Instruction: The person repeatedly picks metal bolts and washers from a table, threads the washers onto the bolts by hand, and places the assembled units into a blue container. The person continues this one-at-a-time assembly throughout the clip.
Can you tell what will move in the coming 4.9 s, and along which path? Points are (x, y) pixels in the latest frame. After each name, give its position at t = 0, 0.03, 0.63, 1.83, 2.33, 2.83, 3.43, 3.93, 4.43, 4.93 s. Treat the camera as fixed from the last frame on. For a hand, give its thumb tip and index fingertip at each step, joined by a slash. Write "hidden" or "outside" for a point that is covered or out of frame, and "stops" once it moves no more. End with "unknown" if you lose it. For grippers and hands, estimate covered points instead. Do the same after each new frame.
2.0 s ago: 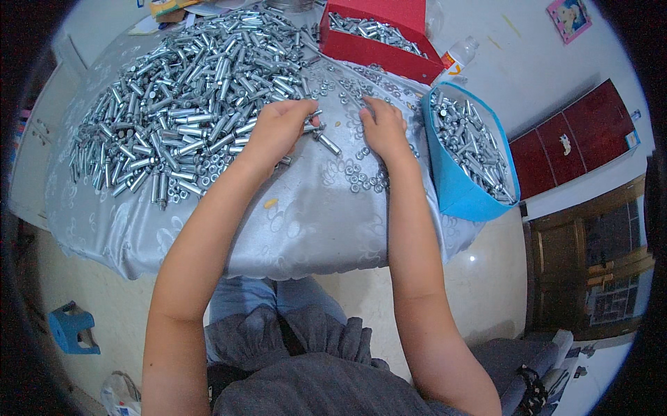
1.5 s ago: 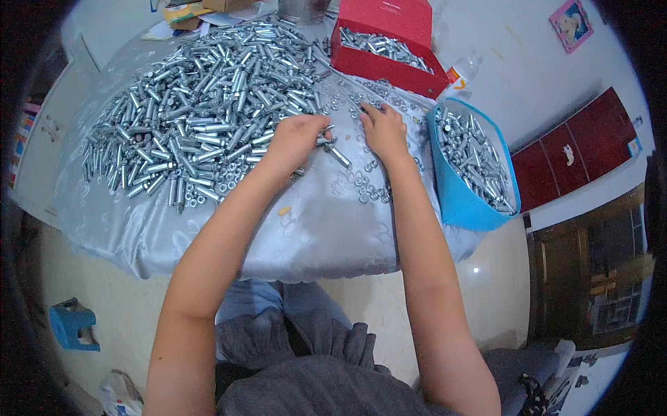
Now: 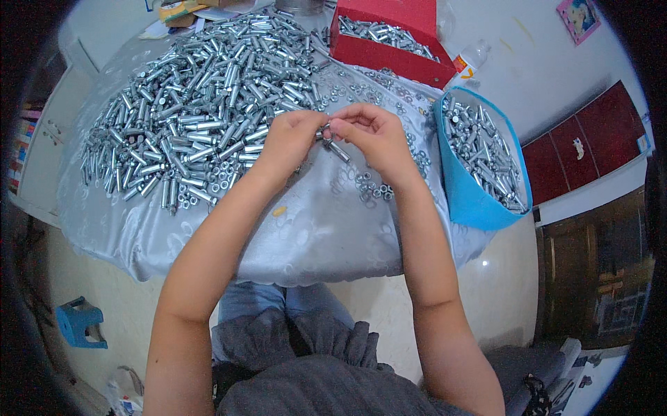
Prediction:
silver hex nut: hidden hidden hidden (376, 158) (343, 121) (338, 125) (332, 128) (334, 125) (335, 126) (337, 129)
left hand: (323, 116)/(332, 127) (323, 116)/(333, 127) (331, 106)/(329, 134) (330, 120)/(331, 136) (338, 123)/(338, 142) (330, 117)/(332, 136) (325, 103)/(323, 121) (319, 98)/(323, 122) (323, 103)/(318, 125) (326, 105)/(322, 126)
right hand: (336, 127)/(333, 120) (336, 126)/(334, 118) (334, 124)/(330, 123) (380, 168)/(379, 159) (345, 128)/(345, 118) (343, 133)/(341, 120) (335, 131)/(335, 126) (336, 133)/(336, 120) (340, 134)/(345, 125) (346, 135)/(349, 121)

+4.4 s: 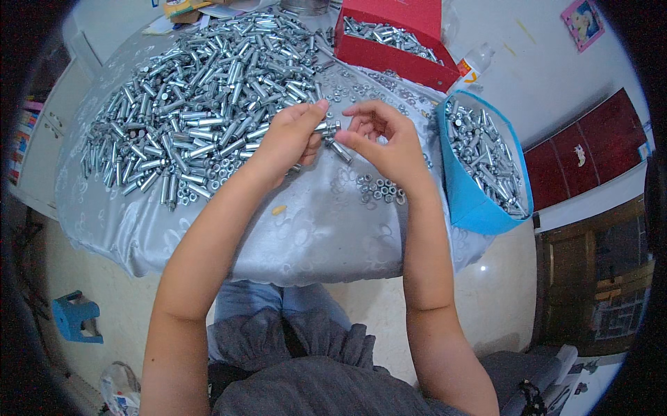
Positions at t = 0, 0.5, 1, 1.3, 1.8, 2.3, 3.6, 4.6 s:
left hand: (326, 102)/(320, 124) (329, 104)/(324, 125) (329, 105)/(325, 129) (331, 106)/(325, 132) (336, 110)/(333, 135) (332, 108)/(332, 134) (362, 226)/(341, 233) (317, 100)/(339, 129)
right hand: (342, 133)/(347, 125) (348, 135)/(352, 121) (340, 139)/(348, 128) (344, 139)/(351, 132) (341, 151)/(345, 131) (329, 145)/(345, 143) (413, 91)/(410, 120) (353, 81)/(353, 94)

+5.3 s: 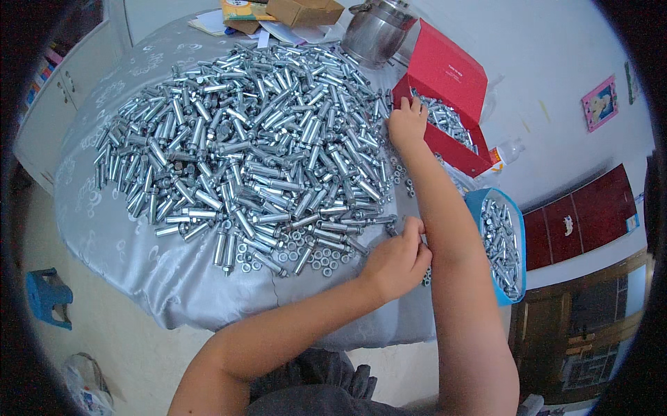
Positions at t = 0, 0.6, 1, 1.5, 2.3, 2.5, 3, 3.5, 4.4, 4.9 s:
silver bolt sleeve: hidden hidden (433, 206) (428, 195) (413, 206) (415, 205) (409, 205) (423, 198) (417, 201) (396, 211)
threaded steel bolt: hidden hidden hidden hidden hidden hidden hidden (398, 178) (391, 201) (388, 212)
left hand: (424, 248)/(420, 230) (419, 249)/(419, 231) (417, 231)/(421, 226) (239, 118)/(240, 115) (241, 93)/(241, 88) (240, 99)/(238, 101) (323, 133)/(329, 124) (398, 186)/(394, 178) (409, 205)/(391, 192) (414, 217)/(404, 212)
right hand: (395, 116)/(398, 113) (386, 125)/(396, 114) (438, 206)/(429, 198) (428, 201)/(425, 195) (414, 213)/(415, 202) (415, 214)/(416, 202) (412, 213)/(406, 203) (429, 204)/(419, 198) (418, 208)/(416, 196) (401, 221)/(401, 207)

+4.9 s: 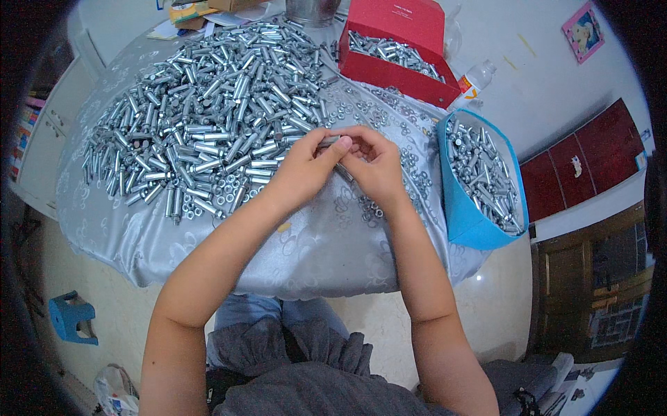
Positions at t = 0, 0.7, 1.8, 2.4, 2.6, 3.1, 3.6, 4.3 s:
silver bolt sleeve: (331, 140) (317, 140) hidden hidden hidden hidden hidden hidden
threaded steel bolt: (323, 144) (323, 139) (352, 154) (352, 138) (341, 131) (333, 122) (335, 127) (326, 135)
left hand: (348, 141)/(346, 142) (343, 138)/(341, 144) (350, 149)/(349, 161) (350, 135)/(351, 146) (339, 125)/(343, 135) (331, 116)/(334, 127) (332, 121)/(336, 133) (327, 128)/(334, 137)
right hand: (339, 151)/(336, 136) (358, 137)/(352, 131) (398, 178)/(404, 169) (396, 152)/(401, 153) (401, 141)/(405, 143) (394, 131)/(393, 123) (375, 128)/(379, 109) (394, 138)/(397, 130)

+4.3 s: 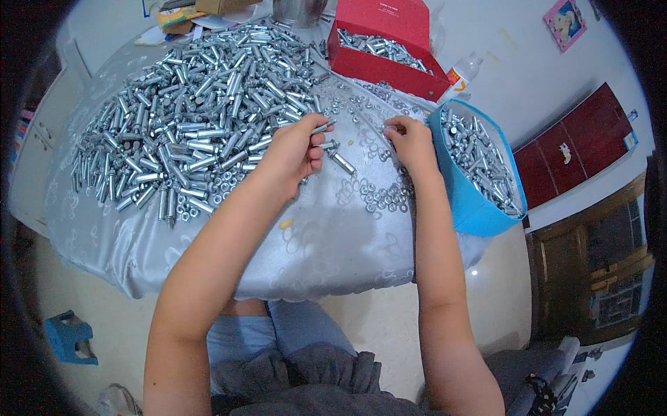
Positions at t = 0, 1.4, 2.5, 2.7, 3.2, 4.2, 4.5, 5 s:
threaded steel bolt: (324, 127) (334, 142) (341, 144) (340, 144) hidden hidden hidden hidden
small metal washer: (387, 129) (340, 139) hidden hidden hidden hidden hidden hidden
small metal washer: hidden hidden hidden (385, 133) (366, 123) (369, 126) (372, 132) hidden
left hand: (324, 120)/(332, 130) (333, 129)/(331, 142) (348, 132)/(349, 149) stops
right hand: (389, 131)/(391, 123) (349, 140)/(346, 134) (388, 137)/(391, 133) (389, 136)/(392, 135) (369, 130)/(367, 122) (374, 134)/(373, 127) (378, 135)/(375, 130) (402, 122)/(405, 112)

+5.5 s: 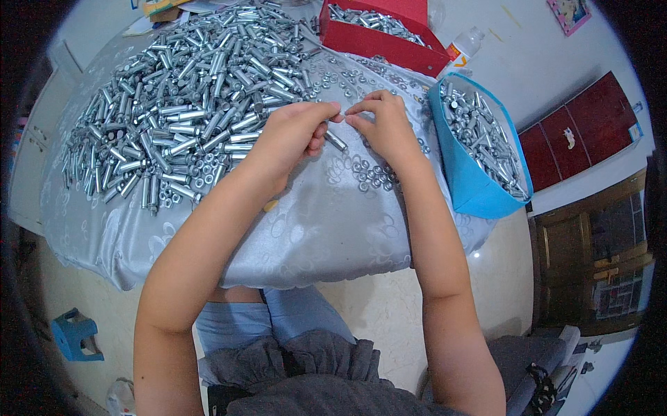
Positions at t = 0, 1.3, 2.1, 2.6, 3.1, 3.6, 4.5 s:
silver hex nut: hidden hidden (378, 132) (378, 131) (346, 111) (338, 110) (333, 119)
left hand: (337, 106)/(339, 123) (328, 105)/(330, 118) (333, 101)/(336, 115) (333, 104)/(335, 119) (332, 107)/(337, 123) (329, 97)/(331, 122) (320, 93)/(326, 113)
right hand: (353, 122)/(354, 112) (342, 111)/(339, 105) (372, 119)/(380, 112) (381, 138)/(385, 130) (354, 117)/(353, 109) (349, 120)/(344, 108) (343, 133)/(345, 116)

